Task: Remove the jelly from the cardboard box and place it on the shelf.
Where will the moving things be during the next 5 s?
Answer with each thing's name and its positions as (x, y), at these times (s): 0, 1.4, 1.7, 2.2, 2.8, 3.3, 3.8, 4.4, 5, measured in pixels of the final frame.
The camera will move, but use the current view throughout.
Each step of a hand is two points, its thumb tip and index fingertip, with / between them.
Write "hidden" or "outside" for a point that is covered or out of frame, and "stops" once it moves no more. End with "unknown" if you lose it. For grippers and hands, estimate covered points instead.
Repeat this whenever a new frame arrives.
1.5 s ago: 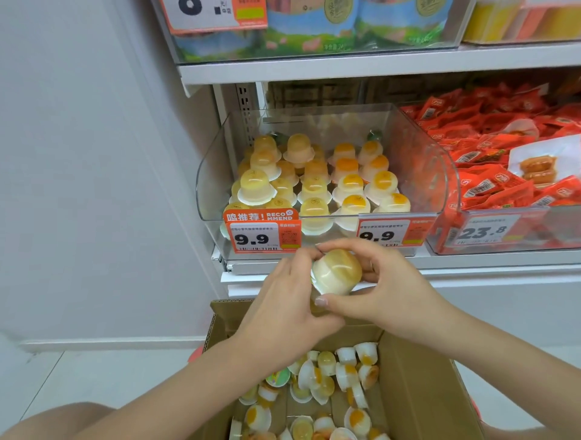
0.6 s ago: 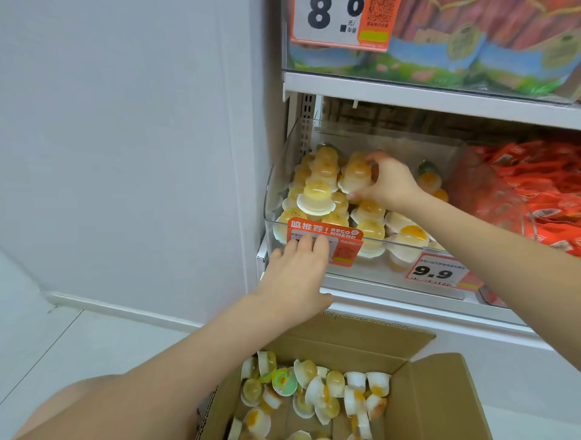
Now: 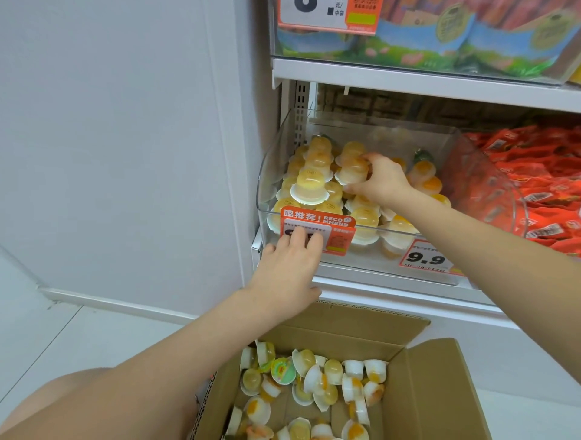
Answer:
yellow jelly cup with green lid: (283, 370) (291, 377) (284, 389) (276, 382) (339, 316) (366, 313) (362, 308) (354, 296) hidden
yellow jelly cup with green lid: (302, 361) (302, 361) (302, 361) (308, 357) (371, 313) (398, 286) (405, 298) (400, 286) (354, 179)
left hand: (324, 281)/(321, 242) (287, 377)/(284, 358) (288, 403)/(285, 366) (286, 402)/(274, 366) (355, 355)/(346, 304) (392, 295)/(398, 292) (385, 281)/(393, 289) (381, 274)/(388, 282) (313, 254)/(308, 243)
right hand: (342, 186)/(362, 154) (346, 376)/(343, 363) (326, 373)/(322, 362) (302, 351)/(317, 353) (372, 321)/(372, 296) (401, 303)/(388, 261) (389, 344)/(375, 272) (377, 326)/(358, 259) (339, 202)/(348, 162)

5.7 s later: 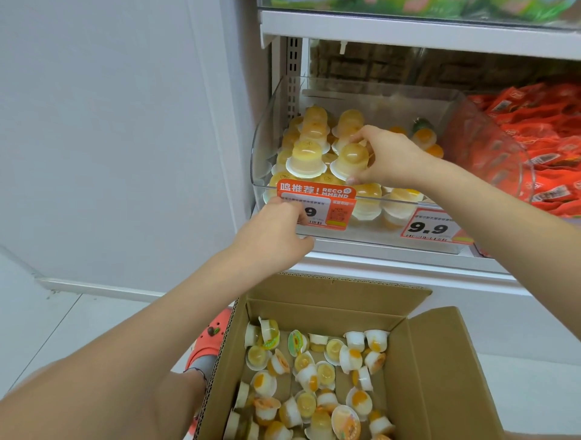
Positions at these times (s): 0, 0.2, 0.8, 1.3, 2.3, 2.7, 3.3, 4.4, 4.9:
white and orange jelly cup: (279, 363) (279, 363) (279, 363) (283, 363) (383, 257) (383, 236) (392, 222) hidden hidden
white and orange jelly cup: (346, 423) (346, 423) (346, 423) (338, 422) (432, 233) (416, 220) (427, 210) (384, 121) (384, 129)
left hand: (310, 235)/(307, 217) (310, 248)/(308, 238) (268, 369)/(276, 364) (287, 374)/(279, 349) (411, 288)/(387, 229) (423, 256)/(397, 203) (409, 246)/(381, 205) (361, 199)/(349, 186) (364, 207)/(347, 192)
right hand: (343, 185)/(351, 139) (377, 168)/(384, 125) (354, 407)/(352, 387) (331, 429)/(340, 392) (425, 229)/(420, 226) (411, 228)/(405, 215) (404, 216)/(412, 195) (370, 135)/(385, 104) (378, 135)/(395, 101)

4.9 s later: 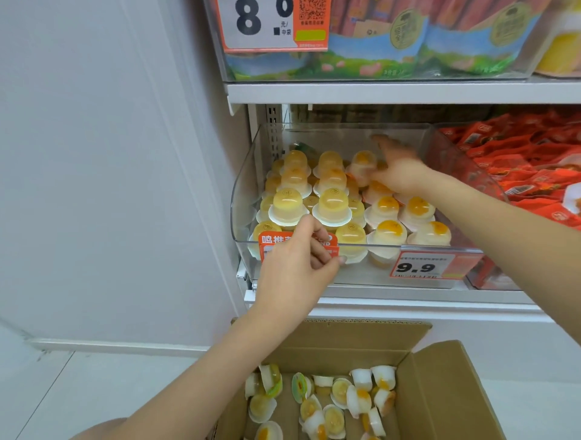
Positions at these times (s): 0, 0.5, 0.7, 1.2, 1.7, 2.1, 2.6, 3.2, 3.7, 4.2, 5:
white and orange jelly cup: outside outside outside outside (318, 435) (336, 351) (365, 296) (366, 302) (362, 294) hidden hidden
white and orange jelly cup: outside outside outside outside (346, 421) (370, 313) (390, 275) (390, 276) (394, 275) (376, 167) (371, 187)
left hand: (347, 255)/(328, 243) (322, 401)/(328, 393) outside outside outside/(314, 419) (346, 355)/(347, 330) (376, 274)/(392, 273) (386, 283)/(391, 278) (368, 261)/(383, 275) (312, 270)/(319, 267) (310, 288)/(319, 279)
right hand: (357, 173)/(370, 139) (386, 396)/(380, 384) outside outside (346, 415)/(349, 418) (383, 326)/(369, 302) (404, 287)/(389, 260) (387, 314)/(372, 255) (370, 310)/(366, 255) (360, 183)/(383, 148) (397, 185)/(407, 166)

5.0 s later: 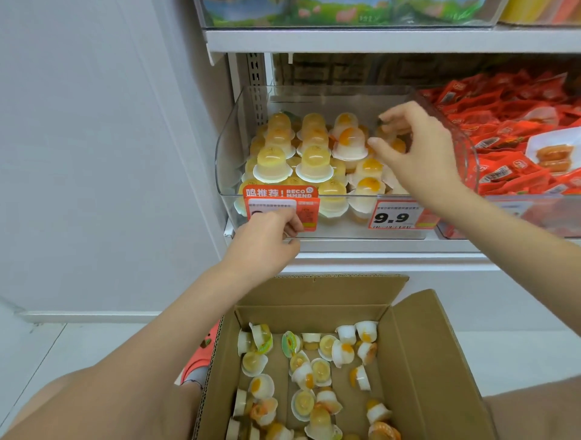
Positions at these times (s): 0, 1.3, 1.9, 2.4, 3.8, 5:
white and orange jelly cup: (303, 376) (307, 372) (306, 290) (346, 270) (375, 161) hidden
white and orange jelly cup: (378, 412) hidden (369, 296) (356, 247) (406, 144) (355, 166)
left hand: (293, 239)/(302, 231) (305, 379)/(312, 361) (304, 274)/(319, 283) (343, 233)/(368, 243) (326, 220)/(331, 242) (314, 295)/(321, 293)
right hand: (374, 138)/(384, 119) (358, 407)/(364, 394) (366, 274)/(360, 283) (345, 266)/(338, 225) (374, 167)/(398, 122) (385, 226)/(387, 210)

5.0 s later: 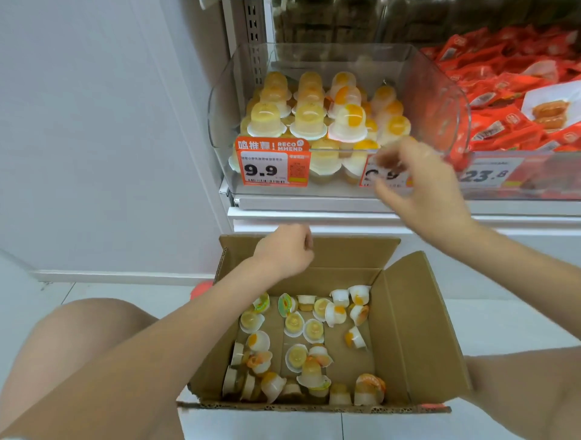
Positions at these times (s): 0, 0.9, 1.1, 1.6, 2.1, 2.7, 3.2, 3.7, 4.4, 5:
white and orange jelly cup: (319, 356) (323, 355) (319, 343) (310, 252) (335, 218) (335, 202) (378, 79) hidden hidden hidden
white and orange jelly cup: (354, 337) (353, 326) (353, 324) (352, 230) (352, 195) (363, 187) (385, 58) (374, 77) (375, 85) (379, 84)
left hand: (304, 249)/(312, 247) (325, 359)/(321, 347) (324, 343)/(314, 334) (304, 227)/(319, 242) (348, 189)/(372, 205) (333, 165)/(355, 201) (295, 183)/(293, 174) (290, 178)/(294, 175) (291, 186)/(294, 174) (293, 280)/(299, 276)
right hand: (372, 176)/(375, 161) (353, 343)/(340, 326) (356, 341)/(342, 322) (347, 217)/(342, 214) (343, 223)/(343, 174) (341, 216)/(339, 169) (367, 75)/(382, 41) (361, 101)/(366, 66) (368, 107)/(376, 71) (383, 250)/(370, 247)

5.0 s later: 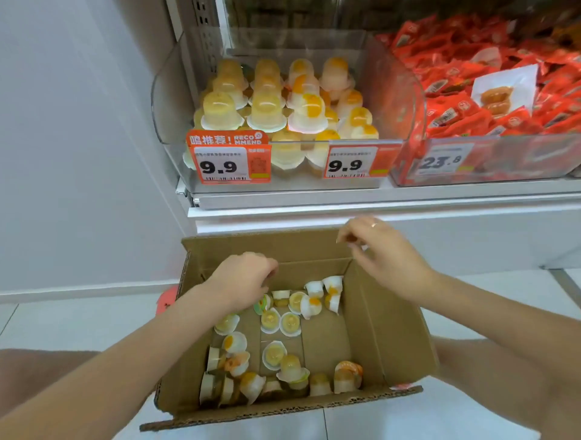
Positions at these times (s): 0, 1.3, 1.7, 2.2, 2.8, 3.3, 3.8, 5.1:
white and orange jelly cup: (310, 307) (304, 283) (290, 230) (299, 177) (322, 123) hidden hidden hidden
white and orange jelly cup: (349, 370) (330, 321) (365, 197) (327, 162) (356, 116) (340, 71) (335, 89) hidden
left hand: (264, 280)/(271, 275) (308, 276)/(307, 283) (292, 210)/(311, 230) (317, 152)/(331, 163) (303, 129)/(318, 159) (288, 179)/(286, 169) (287, 181)/(287, 167) (294, 309)/(301, 298)
right hand: (352, 242)/(339, 241) (316, 304)/(317, 310) (351, 200)/(344, 179) (311, 187)/(306, 145) (323, 140)/(334, 101) (335, 104)/(337, 56) (337, 121)/(324, 88) (344, 352)/(331, 339)

